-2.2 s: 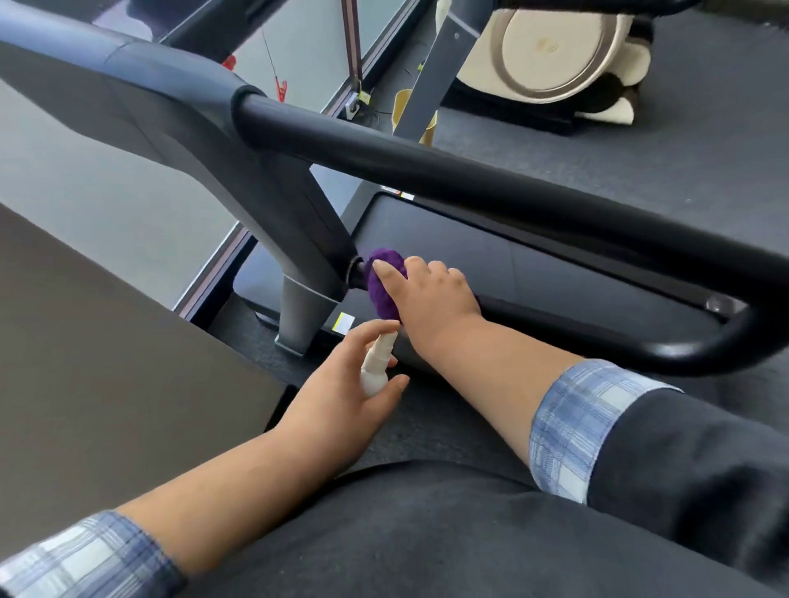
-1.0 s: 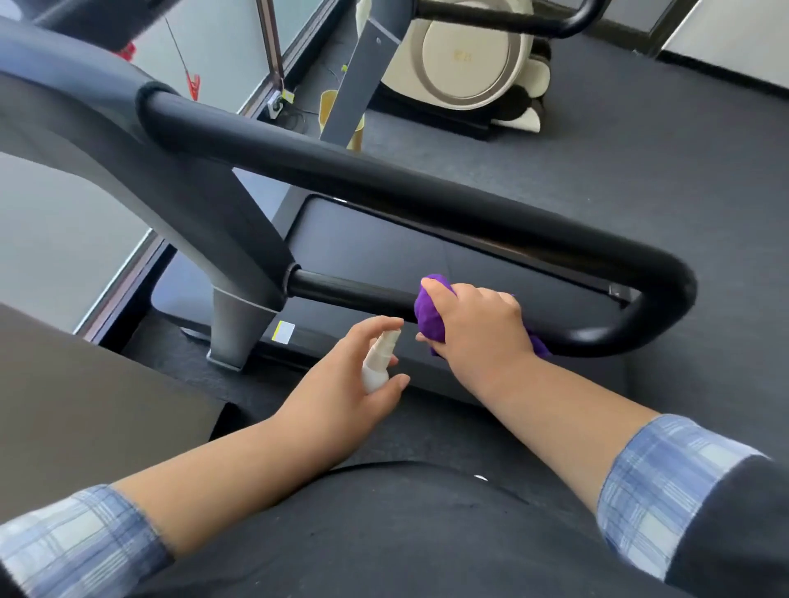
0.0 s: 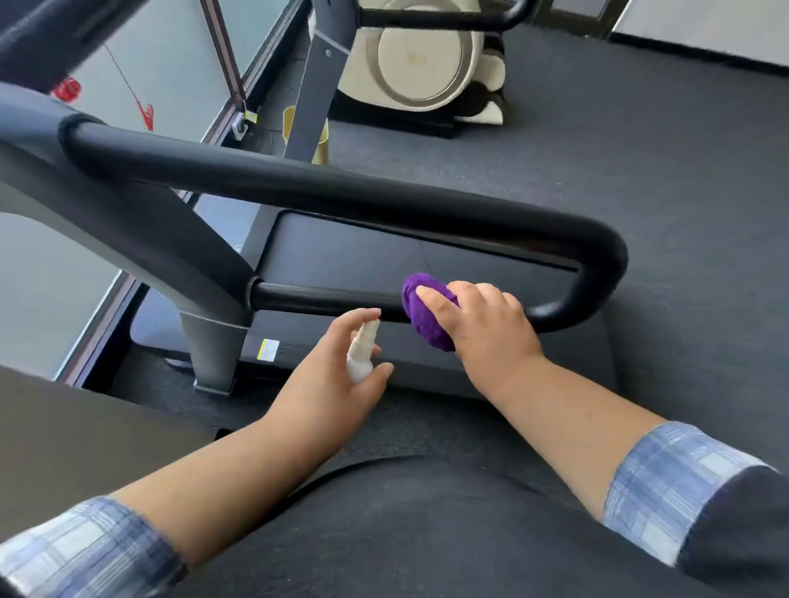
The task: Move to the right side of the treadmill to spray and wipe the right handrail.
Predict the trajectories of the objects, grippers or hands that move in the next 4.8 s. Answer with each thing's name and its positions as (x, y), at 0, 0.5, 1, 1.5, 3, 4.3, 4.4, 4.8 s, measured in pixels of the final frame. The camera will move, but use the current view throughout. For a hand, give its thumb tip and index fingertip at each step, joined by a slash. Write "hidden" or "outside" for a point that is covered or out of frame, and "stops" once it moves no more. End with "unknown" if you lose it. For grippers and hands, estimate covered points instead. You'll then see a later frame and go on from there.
small white spray bottle: (362, 353) (321, 333) (305, 298) (419, 310) (320, 403) (252, 388) (248, 384) (338, 363)
purple cloth: (428, 309) (419, 326) (356, 417) (437, 409) (270, 297) (256, 296) (254, 296) (323, 297)
left hand: (389, 370)/(378, 313) (346, 342)/(334, 299) (308, 313)/(309, 277) (418, 321)/(427, 285) (343, 403)/(324, 367) (279, 392)/(258, 346) (275, 388)/(254, 340) (362, 370)/(351, 321)
right hand: (461, 339)/(429, 281) (431, 365)/(414, 310) (376, 429)/(334, 384) (444, 428)/(416, 370) (299, 318)/(277, 266) (267, 320)/(260, 257) (258, 316)/(250, 251) (347, 314)/(327, 263)

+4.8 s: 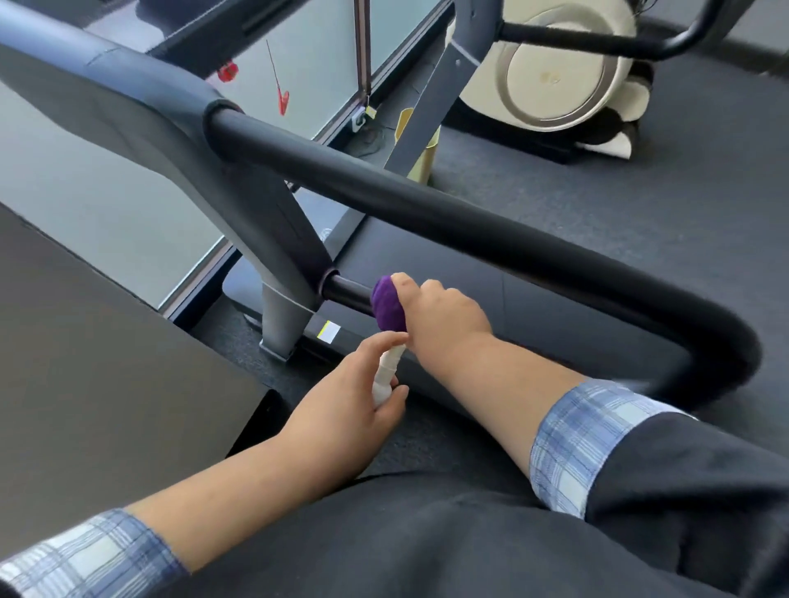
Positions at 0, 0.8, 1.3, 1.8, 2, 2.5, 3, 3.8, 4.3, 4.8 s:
small white spray bottle: (385, 377) (518, 502) (468, 480) (304, 379) (267, 353) (372, 346) (403, 369) (216, 350) (304, 357) (255, 346)
purple cloth: (388, 305) (531, 363) (512, 354) (379, 302) (334, 284) (450, 335) (542, 364) (338, 290) (525, 353) (374, 301)
left hand: (406, 392)/(408, 340) (538, 513)/(545, 457) (490, 490)/(495, 436) (326, 394)/(330, 340) (287, 371)/(296, 324) (387, 372)/(408, 329) (416, 396)/(439, 347) (238, 370)/(247, 321) (318, 386)/(337, 339) (270, 372)/(286, 324)
right hand: (407, 327)/(401, 272) (553, 357)/(554, 333) (546, 389)/(526, 310) (394, 327)/(389, 260) (342, 305)/(348, 245) (470, 376)/(460, 312) (560, 412)/(561, 340) (356, 313)/(349, 257) (546, 388)/(549, 332) (384, 325)/(387, 299)

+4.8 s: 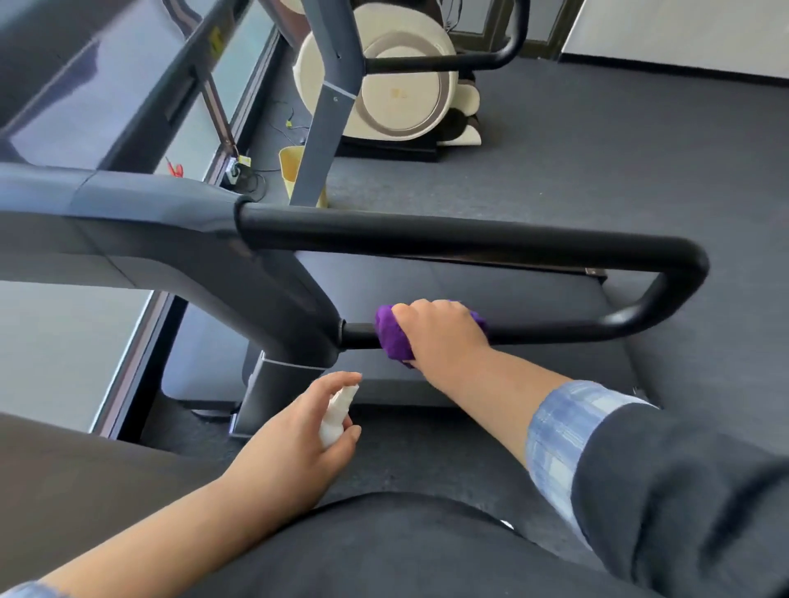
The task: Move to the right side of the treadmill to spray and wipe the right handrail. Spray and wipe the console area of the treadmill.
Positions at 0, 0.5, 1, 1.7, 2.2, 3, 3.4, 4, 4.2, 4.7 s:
small white spray bottle: (335, 417) (351, 398) (362, 399) (531, 404) (642, 425) (730, 315) (752, 188) (727, 70) (634, 24) outside
purple cloth: (394, 332) (470, 333) (476, 326) (551, 431) (670, 332) (693, 295) (751, 181) (704, 84) (632, 47) outside
left hand: (357, 435)/(360, 383) (373, 419)/(381, 368) (380, 417)/(390, 371) (550, 425)/(554, 375) (659, 440)/(654, 386) (738, 329)/(746, 291) (756, 197)/(758, 162) (724, 81)/(739, 35) (623, 40)/outside outside
right hand: (411, 349)/(407, 325) (498, 354)/(473, 305) (450, 359)/(463, 299) (544, 421)/(545, 380) (667, 322)/(680, 307) (689, 285)/(690, 266) (759, 180)/(732, 163) (716, 77)/(679, 62) (626, 51)/(623, 26) outside

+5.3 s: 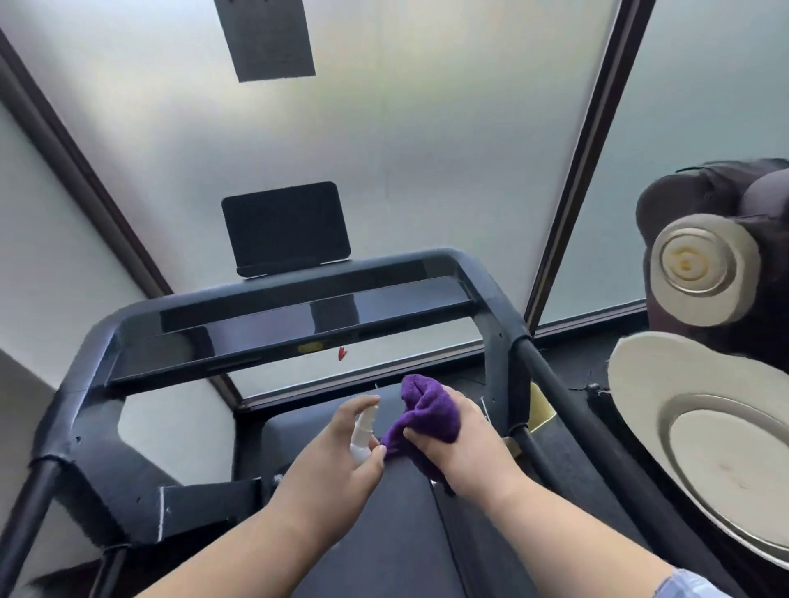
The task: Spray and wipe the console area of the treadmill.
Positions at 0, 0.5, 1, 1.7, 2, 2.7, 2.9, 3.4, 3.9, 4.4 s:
small white spray bottle: (362, 436) (312, 361) (275, 304) (362, 288) (385, 290) (311, 305) (311, 313) (264, 331) (209, 338) (134, 373)
purple cloth: (425, 418) (362, 342) (318, 303) (390, 273) (425, 267) (366, 293) (347, 298) (322, 310) (297, 317) (175, 336)
left hand: (383, 449)/(381, 403) (330, 370)/(323, 332) (278, 311)/(281, 286) (357, 295)/(364, 276) (382, 293)/(388, 278) (318, 311)/(314, 287) (318, 319)/(314, 292) (273, 337)/(267, 310) (223, 344)/(212, 315) (150, 379)/(137, 347)
right hand: (405, 432)/(414, 400) (349, 350)/(350, 331) (307, 310)/(305, 298) (382, 283)/(382, 264) (415, 273)/(418, 258) (344, 315)/(348, 286) (330, 320)/(327, 296) (305, 339)/(307, 314) (282, 344)/(288, 317) (149, 361)/(163, 332)

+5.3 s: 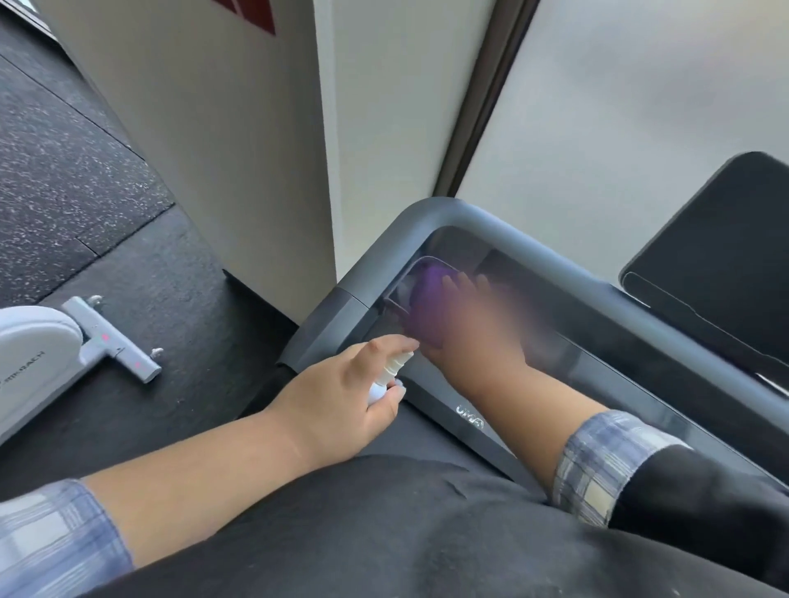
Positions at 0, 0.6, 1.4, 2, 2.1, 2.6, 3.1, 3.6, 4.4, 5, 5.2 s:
small white spray bottle: (385, 380) (389, 375) (472, 401) (724, 546) (762, 574) outside outside (683, 517) (477, 315) (552, 350) (594, 371)
purple cloth: (435, 305) (433, 302) (497, 327) (746, 496) outside outside outside (734, 483) (512, 400) (611, 453) (671, 479)
left hand: (398, 391)/(411, 341) (403, 389)/(414, 337) (480, 417)/(510, 373) (714, 564)/(782, 538) (752, 592)/outside outside outside (682, 535)/(725, 494) (480, 326)/(498, 291) (545, 358)/(569, 333) (587, 378)/(610, 351)
right hand: (412, 339)/(452, 276) (410, 337)/(442, 276) (466, 360)/(489, 303) (696, 513)/(731, 453) (752, 548)/(779, 487) outside outside (678, 484)/(714, 439) (501, 421)/(517, 367) (582, 472)/(627, 416) (627, 493)/(685, 448)

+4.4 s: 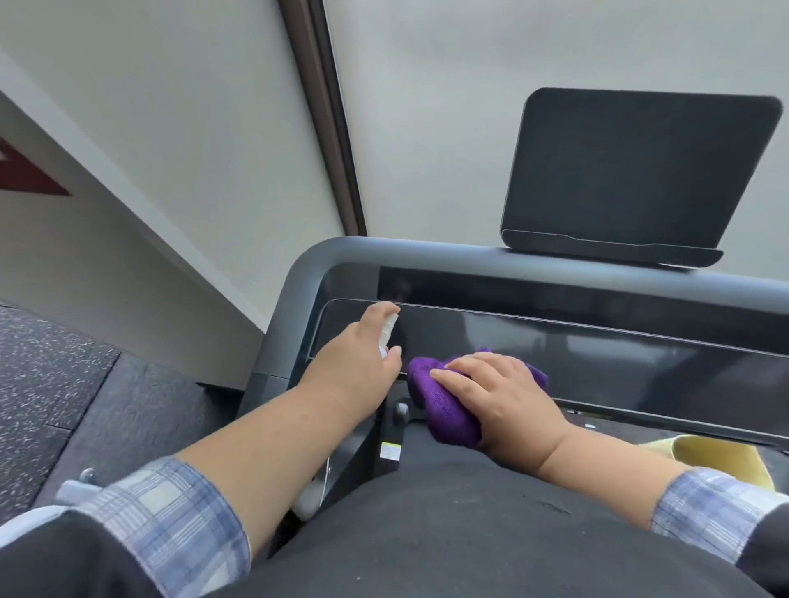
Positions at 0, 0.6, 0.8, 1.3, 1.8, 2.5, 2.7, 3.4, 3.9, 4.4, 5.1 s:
small white spray bottle: (386, 337) (469, 332) (512, 333) (470, 382) (352, 428) (316, 431) (320, 426) (372, 403) (566, 402) (683, 398) (769, 417)
purple cloth: (451, 397) (547, 404) (610, 399) (614, 356) (380, 326) (347, 330) (367, 337) (384, 331) (605, 359) (742, 372) outside
left hand: (393, 345)/(393, 306) (467, 342)/(475, 310) (509, 341)/(516, 309) (481, 389)/(483, 349) (372, 437)/(362, 392) (338, 438)/(330, 393) (343, 433)/(333, 386) (390, 413)/(388, 366) (574, 421)/(602, 376) (689, 419)/(718, 372) (775, 437)/outside
right hand: (453, 419)/(439, 366) (533, 434)/(545, 364) (582, 431)/(609, 365) (565, 376)/(585, 322) (336, 370)/(349, 301) (318, 376)/(325, 307) (349, 385)/(349, 318) (374, 373)/(362, 314) (566, 395)/(580, 328) (681, 397)/(711, 335) outside

